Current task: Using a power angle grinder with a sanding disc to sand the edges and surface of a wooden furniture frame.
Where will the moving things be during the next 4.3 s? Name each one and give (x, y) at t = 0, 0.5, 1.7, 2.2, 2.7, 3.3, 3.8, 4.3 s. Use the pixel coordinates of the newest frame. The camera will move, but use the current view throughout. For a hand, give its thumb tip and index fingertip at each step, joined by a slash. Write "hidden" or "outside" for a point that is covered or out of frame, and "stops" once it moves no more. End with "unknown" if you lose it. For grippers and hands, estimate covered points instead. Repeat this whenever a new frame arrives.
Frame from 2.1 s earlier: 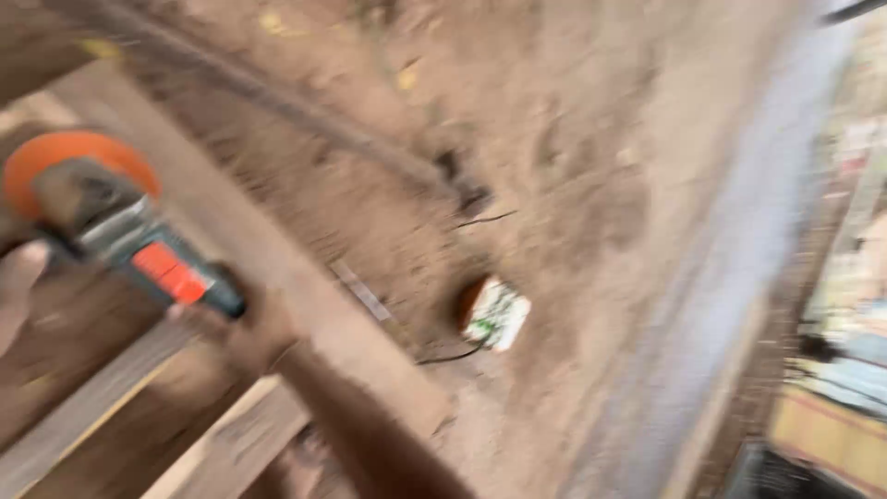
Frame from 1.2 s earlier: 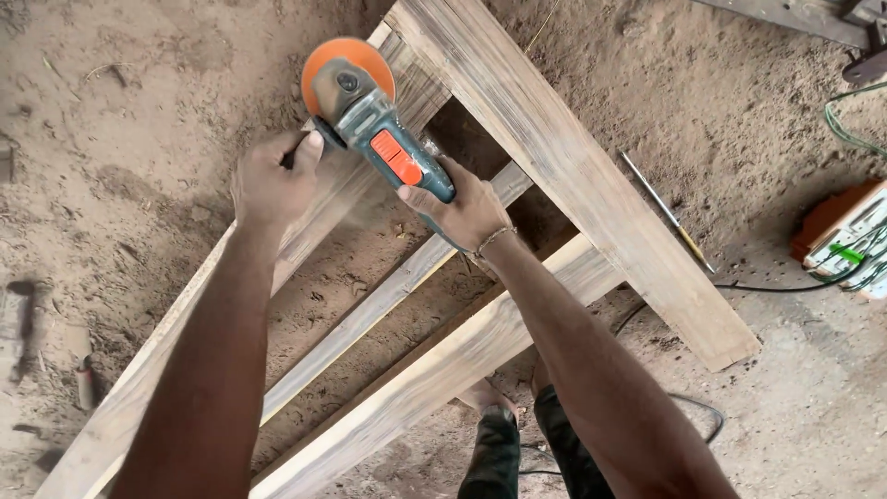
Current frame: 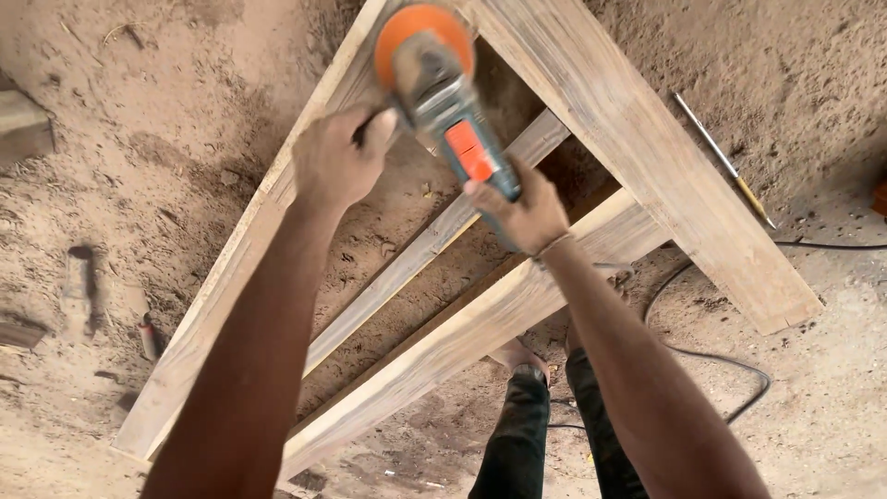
angle grinder with orange sanding disc: (448, 111) (447, 129) (472, 111) (386, 208) (336, 275) (266, 315) (299, 270) (244, 282)
left hand: (393, 115)/(381, 128) (394, 134)/(382, 146) (416, 120)/(406, 135) (339, 223)/(338, 233) (295, 294)/(302, 295) (261, 341)/(286, 347) (295, 302)/(301, 294) (257, 307)/(276, 302)
right hand: (465, 187)/(488, 165) (466, 204)/(489, 178) (494, 189)/(507, 170) (414, 268)/(433, 248) (361, 328)/(380, 304) (298, 344)/(318, 308) (334, 294)/(341, 255) (266, 309)/(272, 270)

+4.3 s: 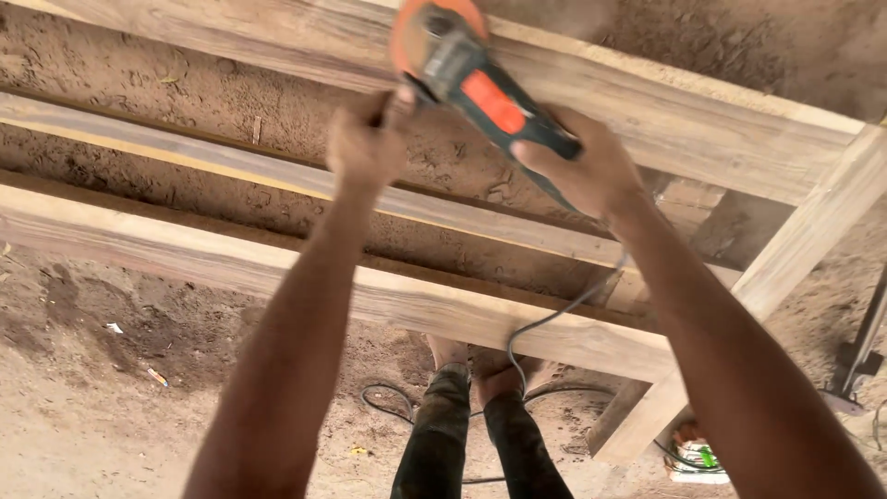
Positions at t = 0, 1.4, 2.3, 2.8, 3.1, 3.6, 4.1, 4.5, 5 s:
angle grinder with orange sanding disc: (464, 72) outside (868, 205) (880, 234) (813, 290) (797, 263) (703, 376) (787, 274) (727, 354)
left hand: (405, 93)/(404, 106) (847, 200)/(808, 206) (839, 179)/(801, 164) (866, 204)/(816, 195) (812, 263)/(768, 258) (789, 240)/(750, 234) (703, 358)/(673, 348) (777, 248)/(744, 226) (733, 335)/(701, 324)
right hand: (513, 151)/(524, 115) (886, 302)/(863, 284) (848, 283)/(811, 267) (852, 301)/(818, 284) (788, 343)/(762, 329) (777, 328)/(738, 318) (675, 426)/(656, 401) (750, 334)/(724, 317) (696, 403)/(666, 385)

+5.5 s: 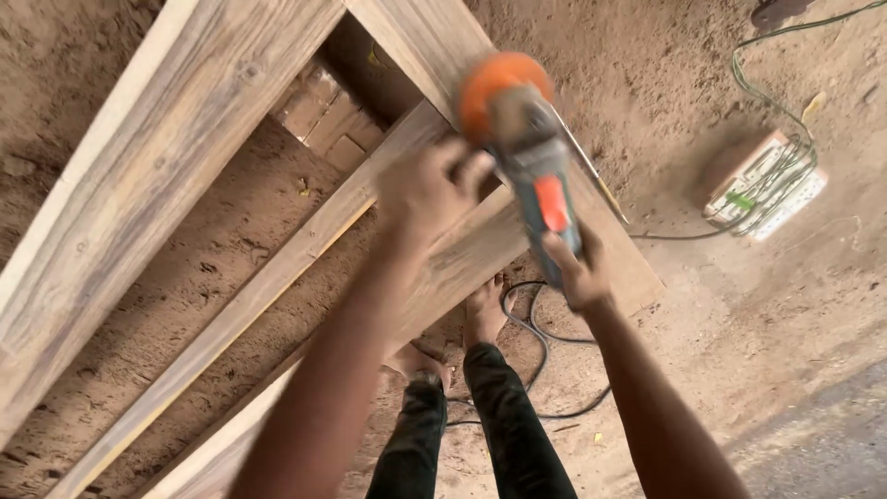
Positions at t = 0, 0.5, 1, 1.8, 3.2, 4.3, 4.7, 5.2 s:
angle grinder with orange sanding disc: (535, 159) (562, 188) (576, 257) (549, 240) (592, 282) (638, 306) (657, 352) (573, 306)
left hand: (485, 155)/(464, 169) (519, 180)/(495, 190) (544, 253)/(517, 254) (511, 239)/(490, 236) (564, 279)/(541, 273) (616, 303)/(590, 296) (642, 342)/(616, 340) (561, 305)/(547, 285)
right hand: (550, 239)/(549, 213) (573, 263)/(572, 243) (573, 320)/(569, 307) (563, 308)/(572, 287) (593, 349)/(597, 334) (633, 368)/(631, 346) (634, 402)/(624, 384) (559, 371)/(559, 346)

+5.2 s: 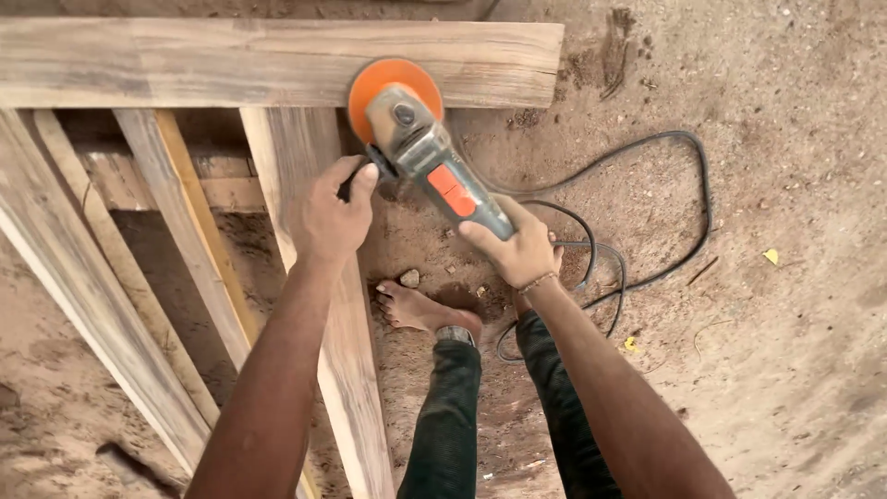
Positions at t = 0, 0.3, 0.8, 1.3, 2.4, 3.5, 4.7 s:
angle grinder with orange sanding disc: (425, 155) (543, 157) (554, 163) (361, 171) (373, 160) outside outside
left hand: (379, 168)/(370, 160) (493, 158)/(482, 162) (507, 146)/(490, 158) (307, 170)/(302, 166) (313, 152)/(307, 146) outside outside
right hand: (467, 232)/(490, 201) (562, 237)/(577, 217) (555, 237)/(556, 229) (382, 246)/(402, 227) (398, 233)/(412, 223) (378, 498)/(394, 414) outside

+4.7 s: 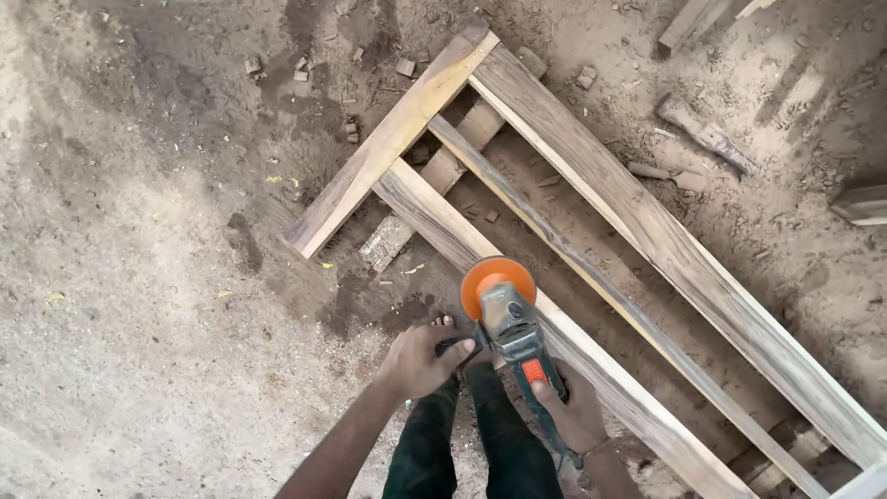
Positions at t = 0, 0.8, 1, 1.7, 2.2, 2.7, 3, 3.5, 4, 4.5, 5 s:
angle grinder with orange sanding disc: (520, 340) (506, 162) (476, 100) (487, 65) (493, 70) (489, 66) (489, 48) (506, 57) (543, 122) (489, 58) (511, 77)
left hand: (473, 345)/(467, 338) (477, 157)/(467, 168) (451, 100)/(441, 109) (457, 69)/(448, 75) (466, 66)/(457, 72) (457, 62)/(453, 69) (460, 48)/(454, 53) (478, 53)/(470, 64) (521, 110)/(510, 121) (457, 46)/(448, 61) (485, 72)/(473, 92)
right hand: (535, 380)/(538, 366) (504, 190)/(517, 186) (475, 128)/(488, 130) (479, 92)/(486, 104) (490, 91)/(500, 95) (487, 85)/(495, 86) (486, 79)/(497, 79) (503, 79)/(515, 75) (536, 146)/(546, 146) (486, 71)/(496, 78) (511, 98)/(521, 102)

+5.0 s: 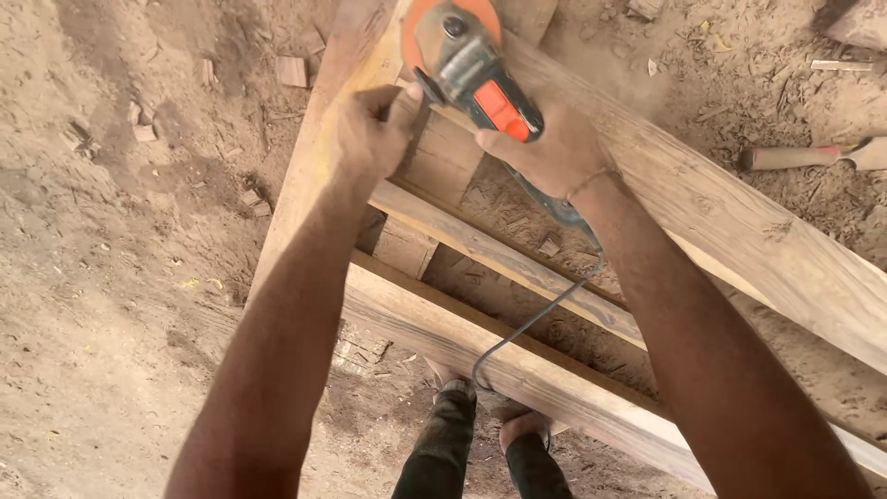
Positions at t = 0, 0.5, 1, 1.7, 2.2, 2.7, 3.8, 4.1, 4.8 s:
angle grinder with orange sanding disc: (475, 78) (595, 147) (731, 248) (463, 104) (332, 163) (386, 159) (378, 182) (386, 163) (340, 275)
left hand: (417, 83)/(410, 121) (543, 147)/(518, 162) (698, 237)/(666, 236) (414, 92)/(399, 99) (283, 167)/(288, 184) (337, 157)/(336, 163) (325, 194)/(329, 206) (334, 169)/(334, 188) (298, 290)/(307, 303)
right hand: (483, 143)/(509, 127) (589, 209)/(608, 203) (704, 300)/(712, 301) (451, 165)/(476, 174) (341, 224)/(372, 194) (414, 224)/(441, 195) (399, 256)/(416, 229) (417, 232)/(432, 226) (373, 332)/(392, 312)

